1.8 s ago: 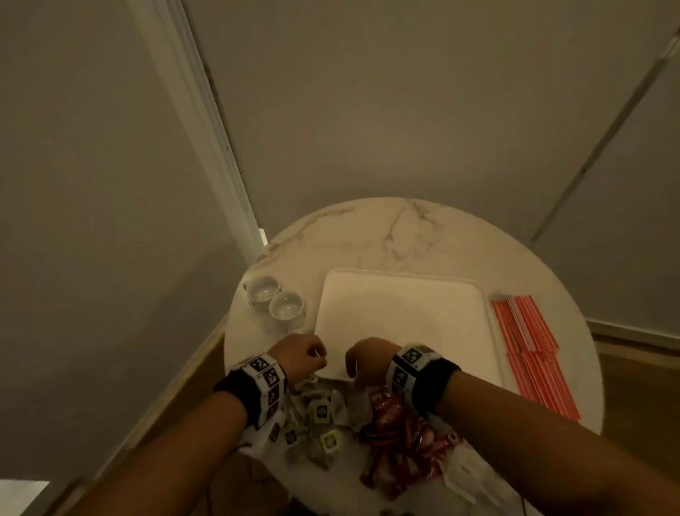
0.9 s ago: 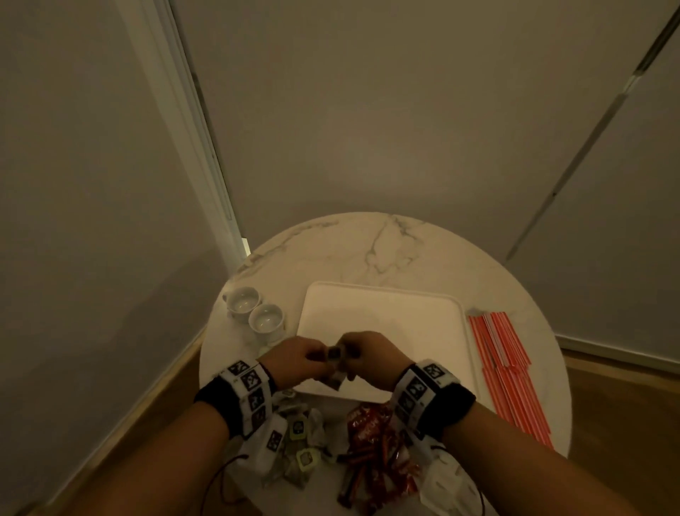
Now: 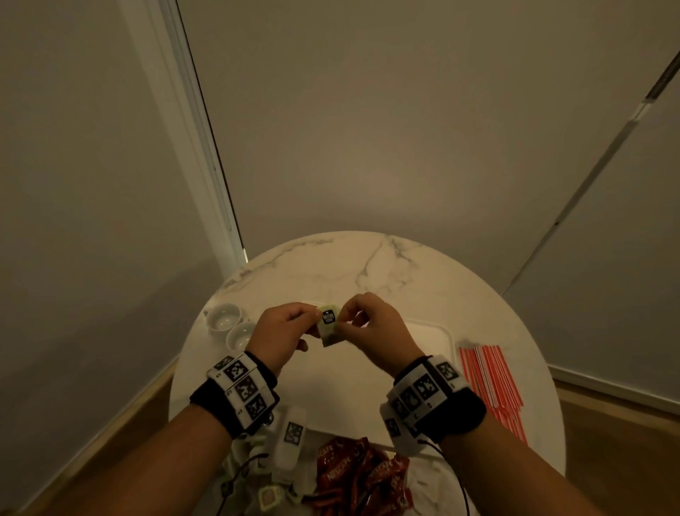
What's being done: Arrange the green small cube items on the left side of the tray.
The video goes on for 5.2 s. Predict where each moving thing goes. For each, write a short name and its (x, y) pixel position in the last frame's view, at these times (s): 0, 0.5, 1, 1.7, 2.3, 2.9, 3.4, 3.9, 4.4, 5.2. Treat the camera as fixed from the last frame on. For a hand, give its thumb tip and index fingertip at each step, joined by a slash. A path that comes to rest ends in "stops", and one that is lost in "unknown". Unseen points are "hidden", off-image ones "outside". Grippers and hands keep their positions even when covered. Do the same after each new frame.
tea bag with green tag: (329, 325) (323, 319) (317, 318) (308, 292) (298, 286) (305, 309) (306, 304) (304, 301) (305, 304) (305, 297)
left hand: (316, 312)/(325, 318) (308, 309)/(317, 316) (305, 307)/(311, 314) (309, 294)/(312, 297) (300, 296)/(303, 294) (288, 337)/(290, 339) (292, 349)/(293, 350) (293, 353)/(296, 352) (293, 354)/(295, 354) (309, 320)/(315, 305)
right hand: (336, 325)/(343, 322) (337, 315)/(337, 324) (314, 320)/(314, 329) (315, 291)/(315, 287) (304, 278)/(304, 279) (310, 303)/(310, 302) (313, 300)/(309, 297) (310, 301)/(316, 295) (306, 304)/(298, 299) (316, 298)/(303, 288)

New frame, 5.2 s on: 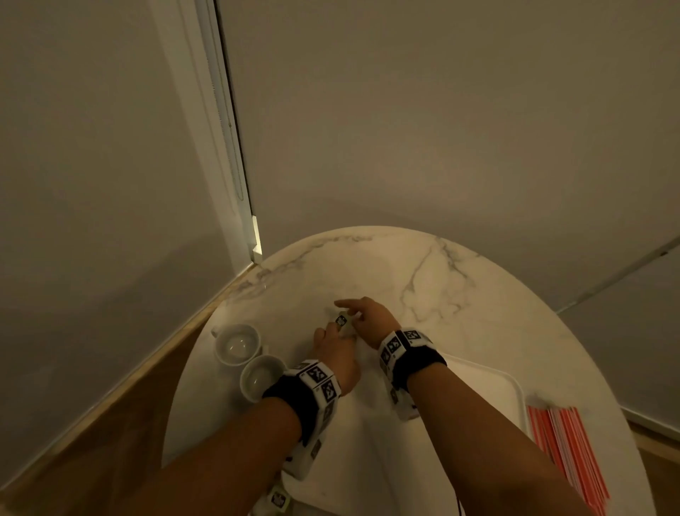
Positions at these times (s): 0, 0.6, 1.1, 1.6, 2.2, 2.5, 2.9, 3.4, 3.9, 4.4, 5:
tea bag with green tag: (341, 321) (344, 326) (342, 327) (343, 332) (345, 316) (346, 315) (356, 319) (359, 331) (347, 332) (343, 330) (339, 330)
left hand: (348, 358)/(353, 333) (348, 357)/(340, 331) (352, 373)/(348, 343) (347, 330)/(341, 318) (341, 311)/(348, 318) (347, 315)/(347, 320) (348, 306)/(355, 311) (349, 318)/(356, 319) (338, 356)/(350, 339) (339, 360)/(349, 344) (335, 356)/(347, 344)
right hand: (354, 322)/(337, 305) (359, 326)/(336, 321) (362, 317)/(350, 312) (350, 323)/(343, 324) (347, 322)/(354, 330) (351, 319)/(348, 329) (365, 311)/(358, 307) (366, 324)/(363, 320) (356, 329)/(356, 322) (358, 336)/(356, 330) (353, 339)/(352, 333)

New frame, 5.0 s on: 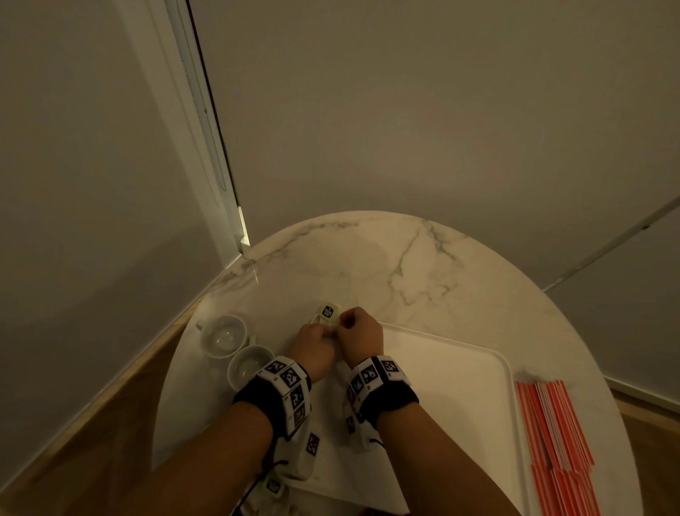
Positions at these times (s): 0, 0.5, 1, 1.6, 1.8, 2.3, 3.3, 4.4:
tea bag with green tag: (327, 317) (331, 317) (332, 315) (330, 316) (330, 317) (328, 335) (328, 335) hidden
tea bag with green tag: hidden hidden hidden hidden hidden hidden (308, 396) (344, 379)
left hand: (324, 343)/(336, 331) (327, 336)/(328, 307) (329, 344)/(341, 323) (327, 336)/(328, 316) (323, 337)/(326, 316) (264, 387)/(279, 391) (300, 369)/(307, 378) (342, 359)/(344, 360)
right hand: (342, 326)/(341, 319) (338, 331)/(338, 323) (339, 327)/(340, 316) (340, 328)/(342, 318) (342, 330)/(344, 319) (269, 447)/(266, 437) (312, 400)/(302, 400) (343, 360)/(347, 362)

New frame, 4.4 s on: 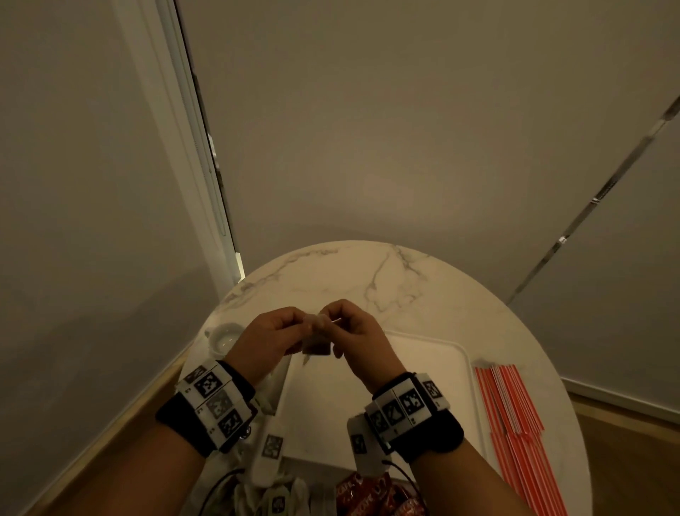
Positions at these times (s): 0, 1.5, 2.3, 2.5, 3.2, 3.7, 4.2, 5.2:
tea bag with green tag: (317, 335) (328, 356) (341, 343) (340, 345) (337, 347) (336, 349) (329, 324) (334, 330)
left hand: (315, 322)/(317, 327) (323, 324)/(333, 318) (335, 329)/(338, 295) (321, 331)/(332, 331) (320, 330)/(329, 331) (339, 321)/(334, 306) (322, 312)/(322, 312) (324, 314)/(327, 316)
right hand: (314, 319)/(317, 321) (329, 337)/(333, 336) (347, 326)/(340, 331) (349, 321)/(341, 327) (345, 321)/(342, 327) (338, 322)/(339, 324) (331, 333)/(341, 331) (341, 316)/(342, 320)

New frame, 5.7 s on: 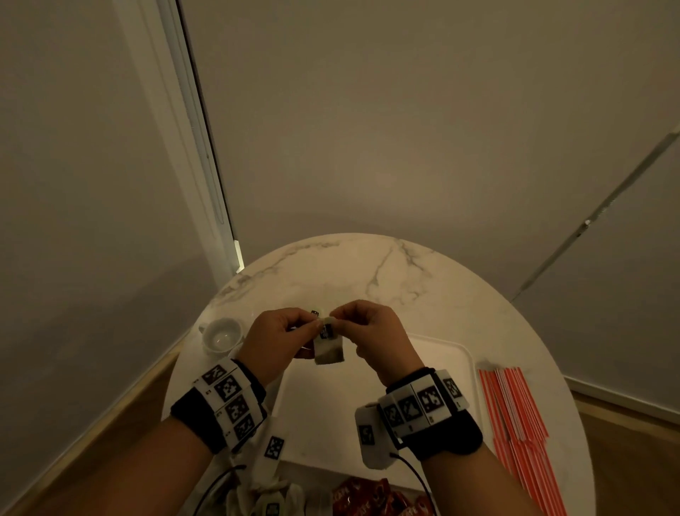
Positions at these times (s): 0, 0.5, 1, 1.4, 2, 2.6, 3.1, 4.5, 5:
tea bag with green tag: (328, 340) (318, 333) (311, 321) (311, 330) stops
left hand: (318, 321)/(322, 324) (319, 333)/(322, 333) (302, 318)/(313, 317) (305, 332)/(309, 322) (309, 342)/(311, 319) (311, 344)/(313, 328) (309, 349)/(314, 330) (263, 436)/(246, 403) (242, 406)/(252, 399)
right hand: (333, 320)/(333, 317) (327, 326)/(325, 323) (318, 337)/(310, 327) (321, 348)/(318, 343) (313, 345)/(312, 342) (317, 347)/(318, 348) (315, 337)/(319, 350) (288, 465)/(288, 455) (295, 447)/(294, 443)

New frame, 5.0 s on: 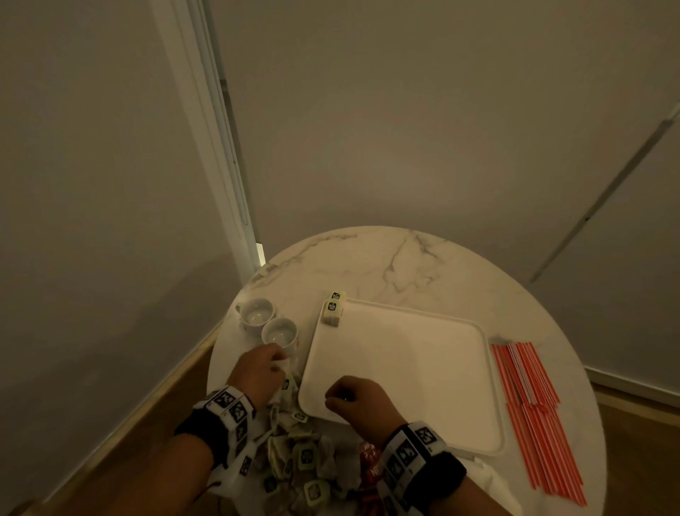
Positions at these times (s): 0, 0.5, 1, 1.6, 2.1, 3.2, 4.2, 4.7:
tea bag with green tag: (284, 369) (318, 346) (339, 333) (335, 323) (329, 336) (330, 318) stops
left hand: (279, 367)/(286, 361) (327, 332)/(339, 334) (328, 321)/(339, 316) (328, 318)/(337, 317) (317, 350)/(318, 341) (332, 350)/(342, 345) (337, 349)/(346, 344) (333, 348)/(339, 346)
right hand: (326, 398)/(325, 396) (332, 344)/(322, 324) (347, 320)/(341, 315) (342, 311)/(340, 310) (335, 334)/(336, 332) (337, 328)/(338, 329) (336, 328)/(337, 334) (337, 330)/(338, 336)

